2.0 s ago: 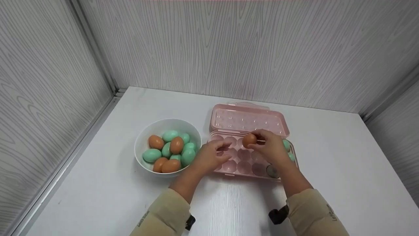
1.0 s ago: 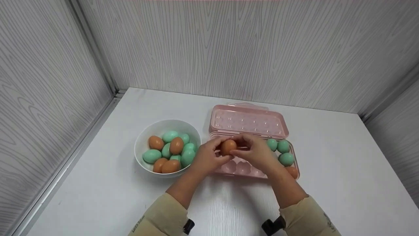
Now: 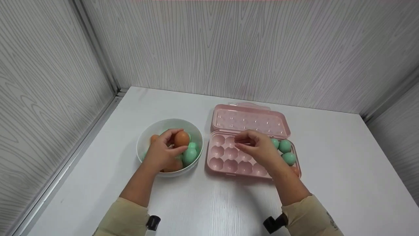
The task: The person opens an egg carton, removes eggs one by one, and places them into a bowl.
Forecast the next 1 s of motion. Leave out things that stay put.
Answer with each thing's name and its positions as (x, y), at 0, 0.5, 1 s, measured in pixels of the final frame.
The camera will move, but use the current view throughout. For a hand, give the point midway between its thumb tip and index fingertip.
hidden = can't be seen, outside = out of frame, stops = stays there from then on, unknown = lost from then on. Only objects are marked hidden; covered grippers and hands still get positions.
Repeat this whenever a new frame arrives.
brown egg: (182, 139) (173, 147) (171, 150)
left hand: (183, 135) (174, 144) (172, 147)

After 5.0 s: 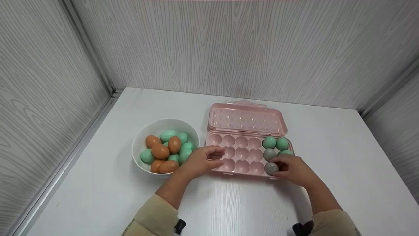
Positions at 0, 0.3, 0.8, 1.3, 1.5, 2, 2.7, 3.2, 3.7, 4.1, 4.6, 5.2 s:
grey egg: (271, 168) (271, 169) (271, 168) (272, 165) (272, 160) (252, 154) (236, 153) (220, 148) (189, 140) (175, 146) (177, 152) (176, 152)
left hand: (223, 153) (224, 154) (224, 153) (226, 154) (226, 154) (236, 155) (237, 148) (222, 144) (190, 138) (177, 143) (179, 149) (179, 149)
right hand: (268, 165) (272, 163) (266, 166) (268, 161) (269, 156) (250, 149) (234, 148) (236, 143) stops

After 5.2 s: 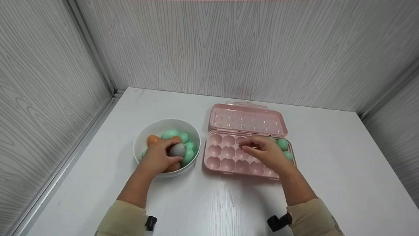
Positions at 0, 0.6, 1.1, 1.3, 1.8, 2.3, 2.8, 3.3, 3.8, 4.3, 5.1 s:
grey egg: (269, 155) (269, 155) (269, 155) (269, 155) (269, 155) (269, 155) (268, 155) (268, 155) (263, 146) (242, 148) (226, 148)
left hand: (180, 149) (174, 147) (174, 141) (180, 137) (204, 139) (219, 148) (222, 150) (223, 152) (227, 153) (235, 148) (228, 144)
right hand: (238, 144) (238, 144) (243, 142) (247, 141) (261, 139) (266, 144) (262, 149) (264, 150) (258, 143) (238, 143) (228, 144)

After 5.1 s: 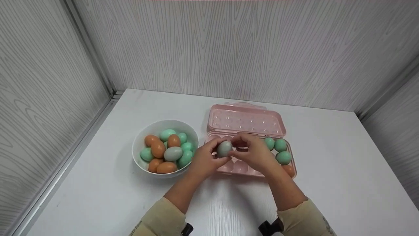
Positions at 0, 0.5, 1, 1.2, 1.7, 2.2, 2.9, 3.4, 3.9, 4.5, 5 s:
grey egg: (225, 149) (190, 138) (161, 146) (160, 148) (159, 152) (159, 154) (156, 158) stops
left hand: (227, 145) (192, 135) (164, 142) (163, 145) (162, 150) (161, 150) (156, 147) (163, 140) (190, 135) (212, 138) (217, 142)
right hand: (227, 145) (230, 144) (230, 144) (230, 144) (230, 145) (231, 145) (232, 146) (239, 143) (253, 138) (273, 135) (269, 133)

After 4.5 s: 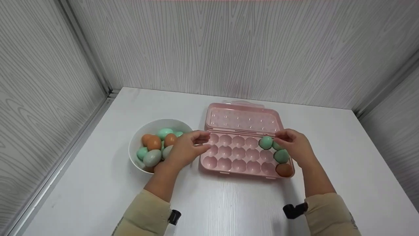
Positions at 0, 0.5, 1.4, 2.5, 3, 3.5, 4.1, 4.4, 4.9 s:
mint green egg: (266, 142) (266, 142) (264, 142) (245, 139) (228, 145) (221, 145) (202, 136) (182, 131) (145, 132)
left hand: (209, 137) (214, 141) (216, 143) (221, 143) (225, 141) (223, 141) (205, 133) (184, 127) (149, 128)
right hand: (271, 134) (266, 131) (258, 140) (241, 136) (225, 141) (218, 142) (223, 136) (225, 134) (227, 134)

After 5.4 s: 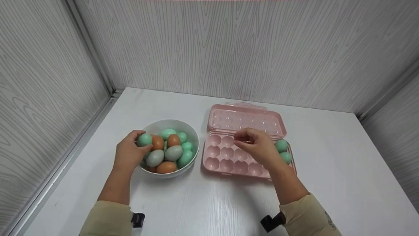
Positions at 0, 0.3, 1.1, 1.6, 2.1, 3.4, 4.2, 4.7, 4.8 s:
mint green egg: (145, 140) (145, 141) (146, 143) (145, 153) stops
left hand: (146, 136) (147, 137) (146, 137) (144, 138) (162, 130) (221, 144) (223, 148) (225, 150) (226, 150)
right hand: (232, 137) (232, 137) (232, 138) (232, 139) (244, 136) (285, 164) (279, 167) stops

